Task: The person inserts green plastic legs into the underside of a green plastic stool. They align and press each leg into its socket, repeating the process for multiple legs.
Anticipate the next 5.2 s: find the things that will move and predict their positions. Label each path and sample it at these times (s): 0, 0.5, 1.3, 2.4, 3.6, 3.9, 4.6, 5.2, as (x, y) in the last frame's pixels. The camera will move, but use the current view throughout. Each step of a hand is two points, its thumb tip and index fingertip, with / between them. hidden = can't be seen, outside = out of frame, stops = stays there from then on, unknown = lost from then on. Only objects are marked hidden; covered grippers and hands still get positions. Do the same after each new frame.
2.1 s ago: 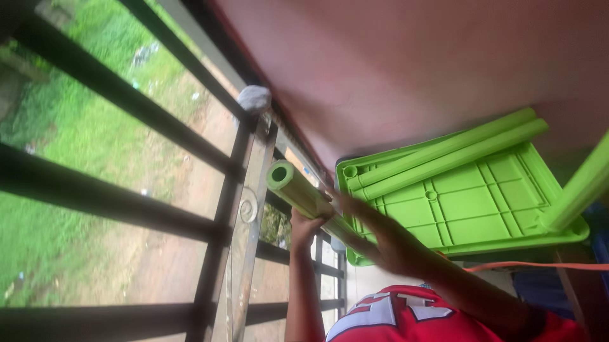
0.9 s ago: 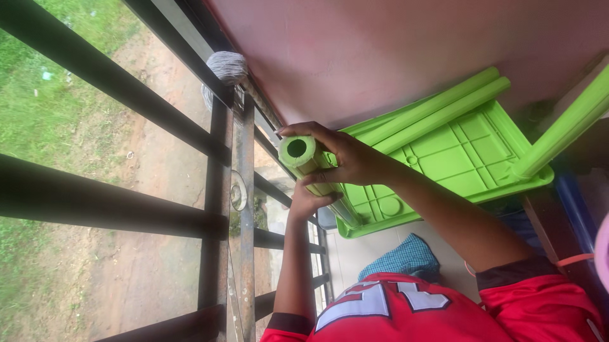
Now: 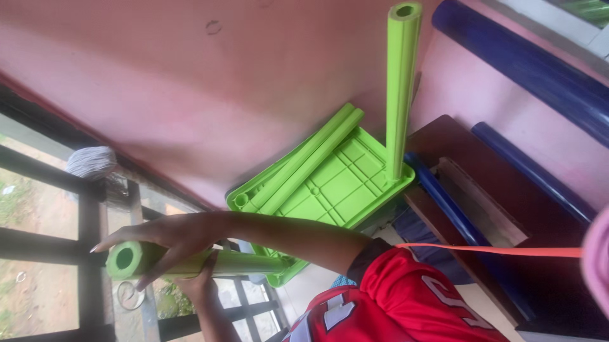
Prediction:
green plastic stool leg: (190, 263) (190, 255) (199, 262) (192, 269) (213, 262) (209, 263) (204, 264) (215, 264)
left hand: (211, 256)/(180, 241) (206, 241)/(168, 239) (228, 243)/(184, 245) (229, 248)/(200, 239) (243, 251)/(221, 234) (238, 243)/(209, 234) (239, 243)/(209, 238) (246, 250)/(225, 234)
right hand: (140, 292)/(93, 253) (137, 277)/(111, 233) (138, 287)/(117, 248) (135, 293)/(133, 248) (146, 281)/(137, 242) (139, 289)/(135, 243) (133, 287)/(140, 246) (148, 288)/(129, 252)

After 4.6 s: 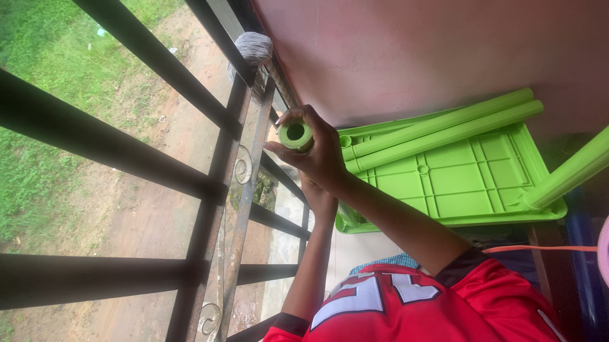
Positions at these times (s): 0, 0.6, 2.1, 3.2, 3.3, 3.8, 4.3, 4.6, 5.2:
green plastic stool leg: (312, 169) (318, 175) (315, 164) (313, 166) (310, 168) (318, 155) (315, 152) (314, 150) (317, 145)
left hand: (340, 170)/(315, 154) (340, 179)/(326, 158) (335, 174)/(323, 155) (334, 164)/(310, 140) (331, 162)/(311, 143) (337, 157)/(318, 132) (337, 147)/(307, 127) (329, 149)/(316, 121) (333, 134)/(316, 118)
right hand: (267, 153)/(284, 124) (275, 161)/(275, 124) (294, 151)/(263, 118) (266, 138)/(280, 112) (263, 146)/(278, 115) (281, 133)/(282, 103) (279, 129)/(285, 99) (267, 127)/(285, 88) (268, 117)/(287, 82)

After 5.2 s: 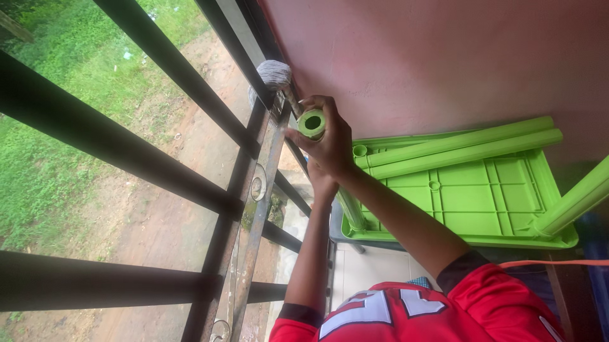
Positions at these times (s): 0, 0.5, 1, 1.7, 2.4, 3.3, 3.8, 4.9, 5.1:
green plastic stool leg: (328, 164) (324, 165) (327, 170) (325, 168) (316, 170) (318, 175) (322, 172) stops
left hand: (344, 155)/(328, 139) (342, 162)/(315, 144) (336, 180)/(336, 156) (340, 178)/(336, 158) (335, 170)/(322, 154) (337, 173)/(324, 158) (341, 179)/(336, 167) (344, 178)/(333, 161) (344, 178)/(330, 158)
right hand: (284, 136)/(304, 106) (281, 136)/(296, 110) (292, 159)/(283, 121) (293, 154)/(287, 116) (276, 152)/(285, 121) (275, 144)/(281, 110) (281, 146)/(274, 126) (283, 150)/(291, 119) (283, 149)/(294, 119)

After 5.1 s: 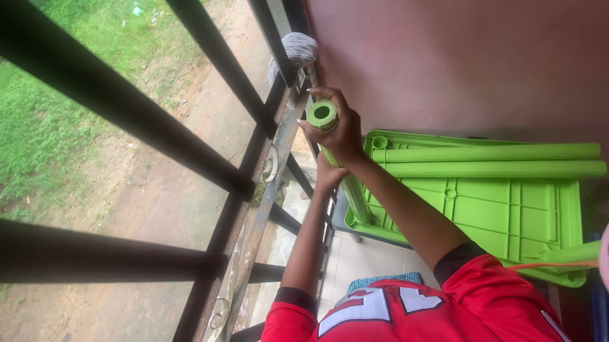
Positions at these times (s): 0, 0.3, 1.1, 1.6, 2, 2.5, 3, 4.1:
green plastic stool leg: (335, 158) (339, 154) (335, 156) (321, 150) (320, 146) (330, 148) (328, 148) (337, 160)
left hand: (355, 162)/(343, 141) (358, 154)/(342, 144) (356, 157)/(335, 138) (336, 144)/(316, 135) (336, 141)/(315, 134) (342, 134)/(306, 118) (342, 151)/(332, 139) (352, 147)/(320, 135)
right hand: (300, 124)/(315, 94) (308, 137)/(295, 104) (299, 123)/(312, 92) (333, 136)/(342, 101) (375, 131)/(383, 113) (349, 126)/(347, 103) (295, 135)/(285, 109) (309, 130)/(319, 90)

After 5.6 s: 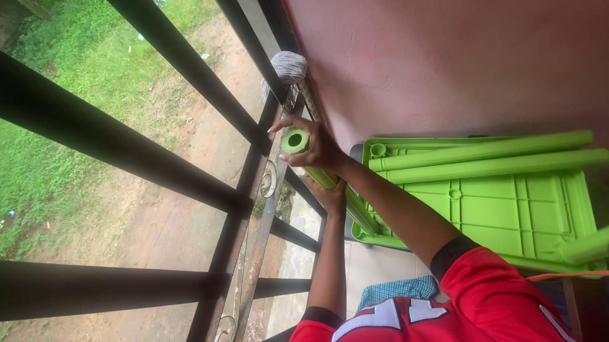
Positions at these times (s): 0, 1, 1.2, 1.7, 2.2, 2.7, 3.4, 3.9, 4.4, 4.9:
green plastic stool leg: (324, 178) (328, 178) (332, 177) (337, 182) (333, 179) (319, 159) (319, 152) (307, 161) (315, 162) (316, 158)
left hand: (346, 171)/(313, 166) (349, 178)/(328, 167) (354, 179)/(331, 167) (360, 183)/(331, 168) (353, 182)/(326, 167) (339, 166)/(316, 151) (325, 139)/(315, 131) (327, 140)/(316, 129) (335, 143)/(320, 126) (332, 148)/(320, 129)
right hand: (284, 159)/(274, 130) (287, 160)/(285, 138) (293, 160)/(293, 137) (300, 163)/(301, 141) (295, 163)/(293, 137) (283, 143)/(276, 103) (413, 200)/(436, 204) (331, 205)/(329, 179) (336, 206)/(332, 186) (335, 205)/(331, 180)

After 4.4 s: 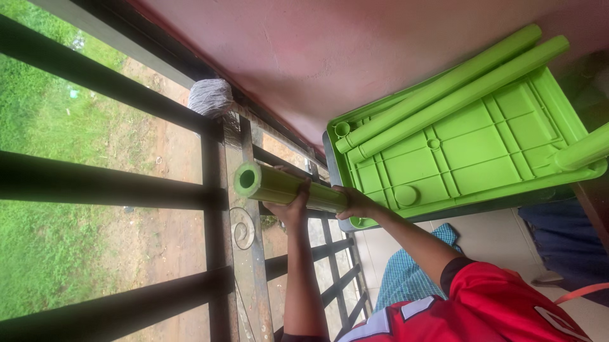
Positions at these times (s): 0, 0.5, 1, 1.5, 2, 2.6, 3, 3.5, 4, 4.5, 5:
green plastic stool leg: (297, 191) (297, 187) (281, 187) (277, 182) (282, 184) (296, 197) (290, 214) (303, 211) (307, 212) (307, 212) (300, 219)
left hand: (307, 180)/(283, 168) (305, 184)/(285, 168) (285, 167)/(229, 148) (278, 165)/(249, 155) (278, 174)/(252, 156) (280, 190)/(258, 169) (276, 202)/(247, 191) (289, 188)/(256, 193) (297, 199)/(260, 197) (321, 203)/(306, 194) (319, 202)/(295, 199)
right hand: (338, 218)/(327, 197) (335, 221)/(323, 194) (284, 211)/(264, 195) (277, 210)/(266, 177) (290, 211)/(276, 184) (304, 218)/(292, 196) (304, 234)/(290, 217) (304, 229)/(305, 196) (321, 235)/(306, 210) (299, 217)/(246, 173) (251, 240)/(235, 213)

